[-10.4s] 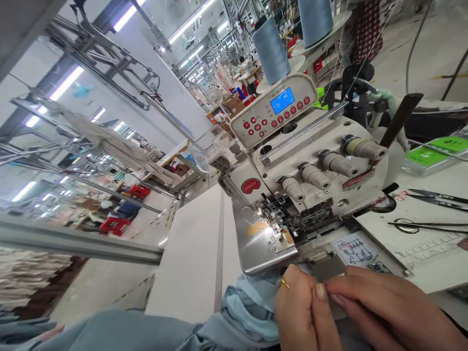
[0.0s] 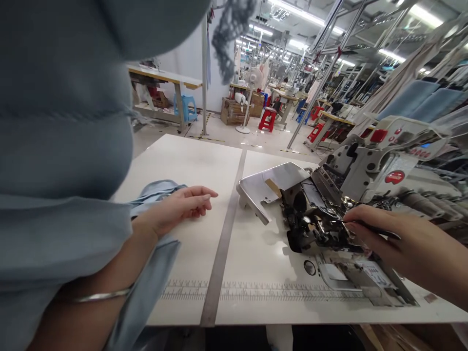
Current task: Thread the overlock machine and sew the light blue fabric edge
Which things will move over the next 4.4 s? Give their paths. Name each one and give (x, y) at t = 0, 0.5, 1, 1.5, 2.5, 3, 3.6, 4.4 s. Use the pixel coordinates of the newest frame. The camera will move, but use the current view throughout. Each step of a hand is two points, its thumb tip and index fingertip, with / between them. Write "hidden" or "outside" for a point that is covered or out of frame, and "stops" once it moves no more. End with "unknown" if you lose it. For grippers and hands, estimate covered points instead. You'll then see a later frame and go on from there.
black tweezers: (373, 228) (433, 227) (447, 231) (426, 228) (394, 226) (391, 226) (397, 230) (397, 231)
left hand: (216, 199)/(217, 198) (343, 233)/(343, 204) (345, 218)/(347, 226) (326, 215)/(328, 224) (324, 216)/(323, 222) stops
right hand: (351, 226)/(348, 228) (398, 218)/(389, 221) (419, 221)/(408, 222) (397, 222)/(387, 221) (368, 219)/(362, 225) (363, 217)/(357, 225) (372, 224)/(369, 232) (370, 223)/(365, 225)

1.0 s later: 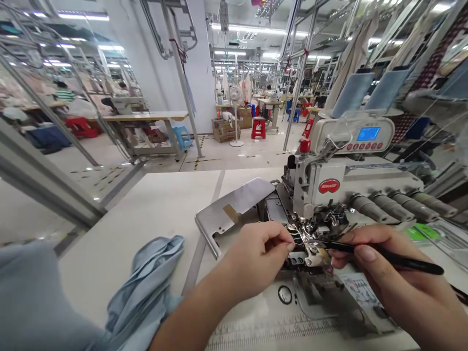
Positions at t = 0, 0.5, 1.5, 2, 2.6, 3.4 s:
black tweezers: (380, 255) (360, 253) (333, 252) (331, 252) (335, 258) (335, 258)
left hand: (290, 246)/(290, 256) (283, 240)/(283, 252) (284, 240)/(282, 248) (282, 239)/(283, 247) stops
right hand: (352, 245)/(346, 245) (334, 248)/(326, 247) (310, 245)/(308, 252) (303, 244)/(307, 250) (312, 253)/(313, 260) (312, 250)/(309, 253)

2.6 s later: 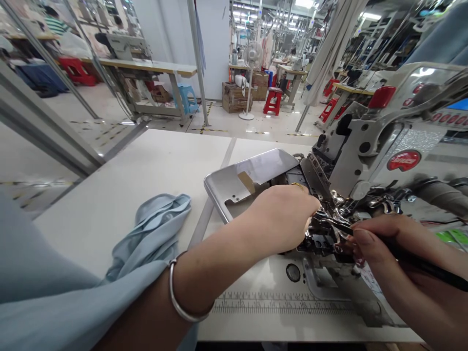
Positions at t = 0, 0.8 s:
right hand: (358, 239)/(354, 247) (356, 236)/(350, 238)

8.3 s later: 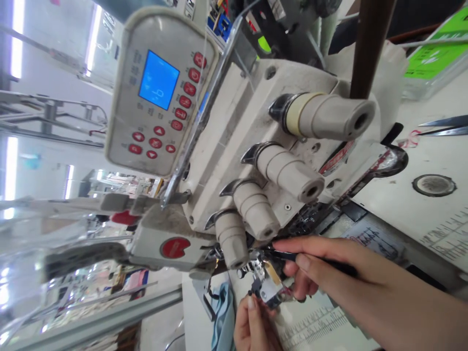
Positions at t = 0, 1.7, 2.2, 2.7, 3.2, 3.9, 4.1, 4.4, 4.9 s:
black tweezers: (314, 259) hidden hidden hidden hidden outside outside outside outside

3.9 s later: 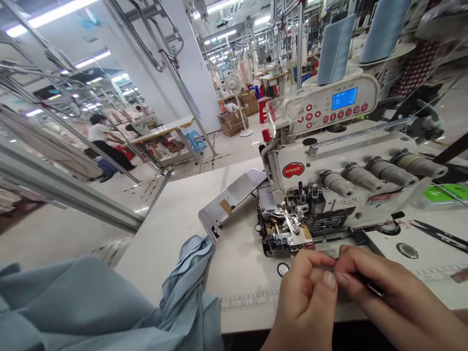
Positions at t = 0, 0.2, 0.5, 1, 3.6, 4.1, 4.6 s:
black tweezers: (363, 281) (371, 279) (396, 269) (413, 280) (363, 234) (358, 236) (350, 230)
left hand: (328, 268)/(334, 269) (332, 272)/(338, 295) (327, 258)/(328, 280) (325, 253)/(328, 271) unknown
right hand: (334, 272)/(344, 298) (335, 261)/(359, 295) (373, 235)/(349, 259) (395, 274)/(377, 266) (338, 220)/(330, 220) (335, 226)/(330, 221) (333, 218)/(327, 218)

